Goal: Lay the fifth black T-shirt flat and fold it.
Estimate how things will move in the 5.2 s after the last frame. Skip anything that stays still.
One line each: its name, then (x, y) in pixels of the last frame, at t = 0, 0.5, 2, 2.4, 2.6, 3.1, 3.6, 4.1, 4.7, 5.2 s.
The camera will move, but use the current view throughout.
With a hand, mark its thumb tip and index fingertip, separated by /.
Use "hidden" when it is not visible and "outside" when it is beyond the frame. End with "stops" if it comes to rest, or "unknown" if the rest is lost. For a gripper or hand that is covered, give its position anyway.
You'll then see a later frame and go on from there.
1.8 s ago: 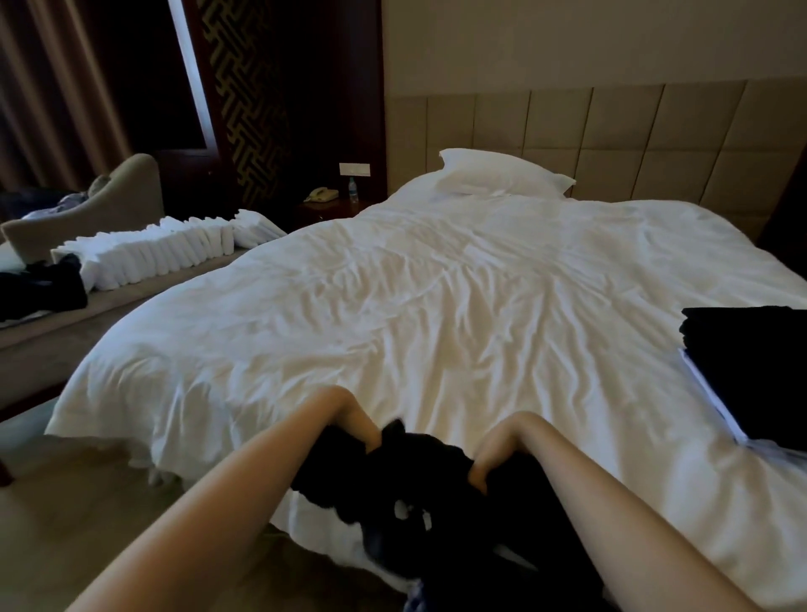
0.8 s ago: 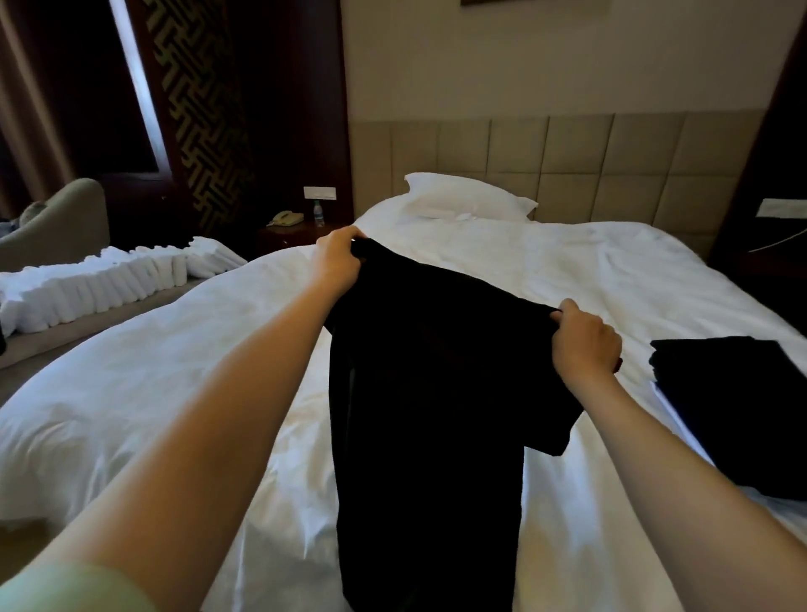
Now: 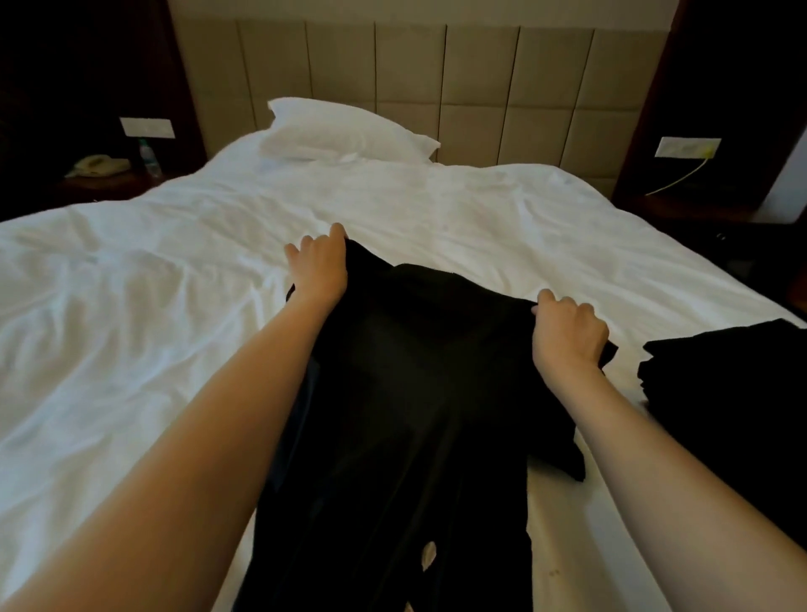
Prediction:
black T-shirt: (410, 448) (406, 489) (399, 502) (409, 498) (409, 493) (421, 492) (417, 482) (419, 468) (419, 462) (423, 445)
left hand: (322, 261)/(333, 239) (396, 348)/(384, 305) (394, 384)/(388, 399) (437, 314)/(439, 328) unknown
right hand: (550, 319)/(550, 305) (531, 366)/(585, 343) (532, 378)/(581, 389) (601, 354)/(591, 345) (594, 330)/(579, 318) (601, 368)/(584, 376) (532, 326)/(551, 340) (565, 348)/(569, 343) (463, 346)/(466, 348) (538, 364)/(537, 365)

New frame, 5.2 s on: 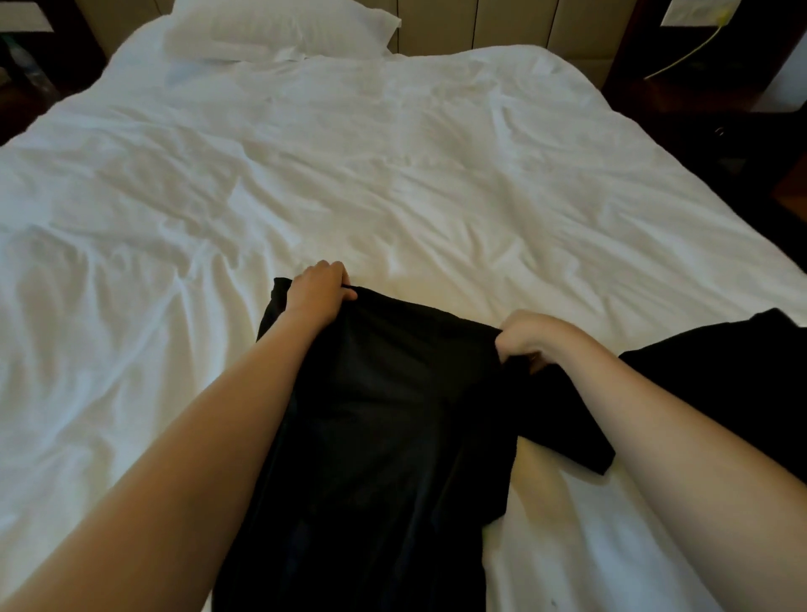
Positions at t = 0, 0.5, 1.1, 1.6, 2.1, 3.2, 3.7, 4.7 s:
black T-shirt: (385, 454) (381, 465) (333, 317) hidden hidden (287, 256) (333, 274) (313, 306)
left hand: (351, 286)/(341, 280) (343, 280)/(329, 280) outside unknown
right hand: (506, 360)/(505, 359) (544, 403)/(545, 402) (764, 49)/(778, 28) unknown

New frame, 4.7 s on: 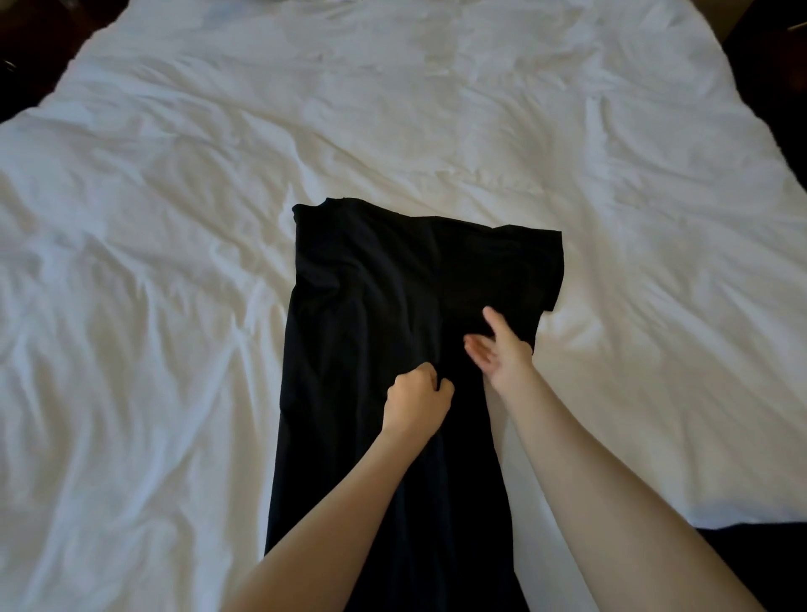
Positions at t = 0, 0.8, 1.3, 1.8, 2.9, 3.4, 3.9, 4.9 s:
black T-shirt: (372, 397) (392, 383) (417, 381) (417, 367) (405, 441) (409, 542) (416, 573) (404, 492)
left hand: (444, 376)/(434, 392) (486, 384)/(470, 389) (456, 234)/(455, 229) (453, 216)/(465, 202) (354, 580)/(329, 582) outside (370, 572)/(349, 533) (345, 323)/(383, 325)
right hand: (480, 311)/(480, 328) (549, 266)/(547, 276) (535, 255)/(538, 259) (558, 245)/(565, 244) (473, 589)/(481, 581) outside (523, 552)/(530, 577) (390, 401)/(382, 348)

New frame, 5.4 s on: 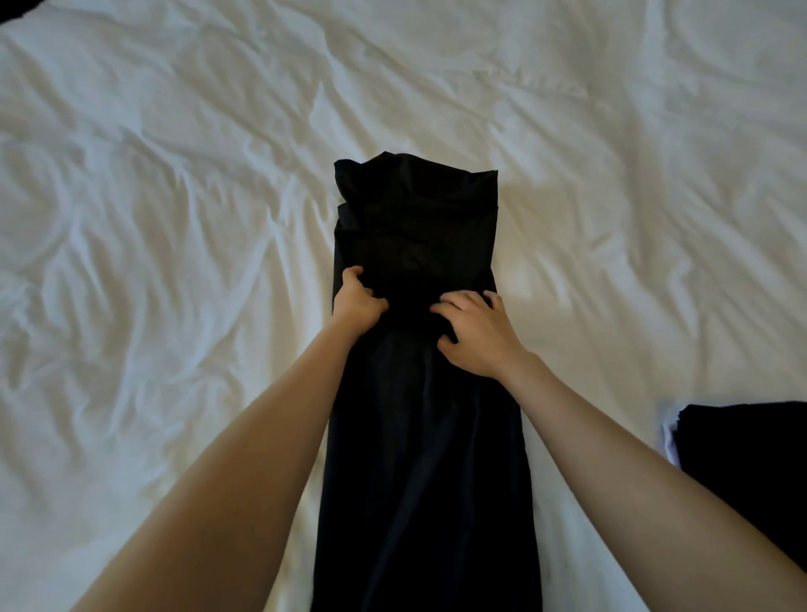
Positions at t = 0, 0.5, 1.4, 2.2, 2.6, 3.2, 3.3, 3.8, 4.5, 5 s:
black T-shirt: (422, 385) (422, 413) (421, 415) (420, 369) (419, 358) (420, 334) (422, 334) (420, 349) (425, 426) (427, 423)
left hand: (387, 301)/(357, 267) (366, 500)/(339, 461) outside (337, 436)/(319, 426) (369, 297)/(361, 290) (381, 187)/(354, 198) (383, 185)/(368, 199) (367, 215)/(360, 201) (325, 397)/(355, 376) (377, 320)/(328, 285)
right hand: (437, 330)/(428, 296) (461, 491)/(451, 459) outside/(518, 607) (509, 440)/(519, 440) (473, 289)/(495, 277) (455, 212)/(471, 215) (455, 215)/(471, 216) (464, 212)/(474, 200) (520, 399)/(485, 364) (463, 330)/(501, 312)

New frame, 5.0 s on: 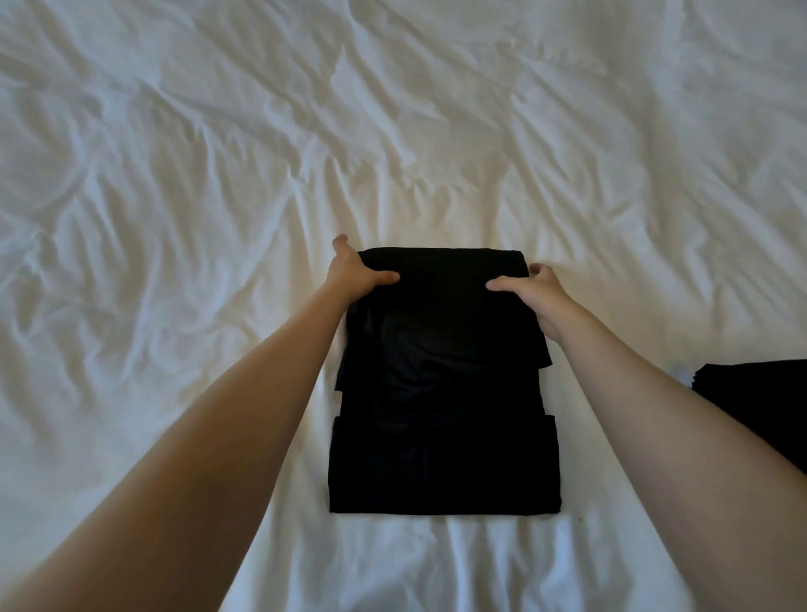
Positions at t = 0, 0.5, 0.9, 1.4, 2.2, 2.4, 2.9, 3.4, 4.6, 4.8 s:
black T-shirt: (444, 379) (447, 395) (451, 450) (449, 463) (475, 491) (524, 492) outside outside outside outside
left hand: (399, 275)/(349, 242) (378, 309)/(367, 286) (353, 489)/(371, 497) (348, 505)/(353, 466) (447, 493)/(450, 481) (493, 486)/(496, 468) outside outside/(804, 468) outside/(749, 467) outside/(761, 489)
right hand: (484, 287)/(520, 275) (505, 319)/(513, 292) (538, 467)/(531, 438) (528, 482)/(551, 451) (526, 522)/(508, 504) (576, 538)/(562, 511) outside outside outside outside

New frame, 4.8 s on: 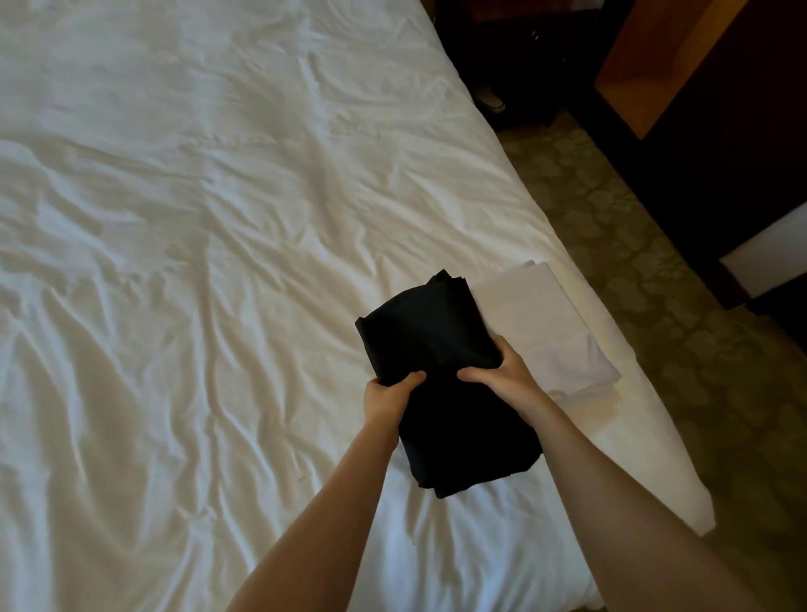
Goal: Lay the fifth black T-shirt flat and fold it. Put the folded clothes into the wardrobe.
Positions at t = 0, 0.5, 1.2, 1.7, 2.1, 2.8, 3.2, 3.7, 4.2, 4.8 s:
black T-shirt: (444, 381) (462, 370) (552, 328) (548, 327) (547, 328) (576, 335) (667, 319) outside outside (802, 112)
folded black T-shirt: hidden (457, 385) (521, 352) (516, 352) (517, 355) (543, 365) (609, 346) hidden hidden hidden
folded white T-shirts: (549, 331) (549, 331) (549, 331) (549, 331) (471, 314) (506, 312) (627, 402) (787, 368) outside (769, 184)
left hand: (422, 374)/(403, 380) (444, 355)/(418, 337) (532, 312)/(497, 311) (536, 308)/(477, 322) (533, 311)/(499, 328) (559, 311)/(517, 333) (648, 296)/(614, 316) outside/(719, 275) outside/(777, 228) outside/(743, 116)
right hand: (455, 371)/(469, 339) (479, 352)/(487, 326) (565, 308)/(567, 294) (564, 319)/(556, 323) (561, 319)/(556, 322) (598, 326)/(583, 335) (697, 309)/(678, 321) outside outside outside

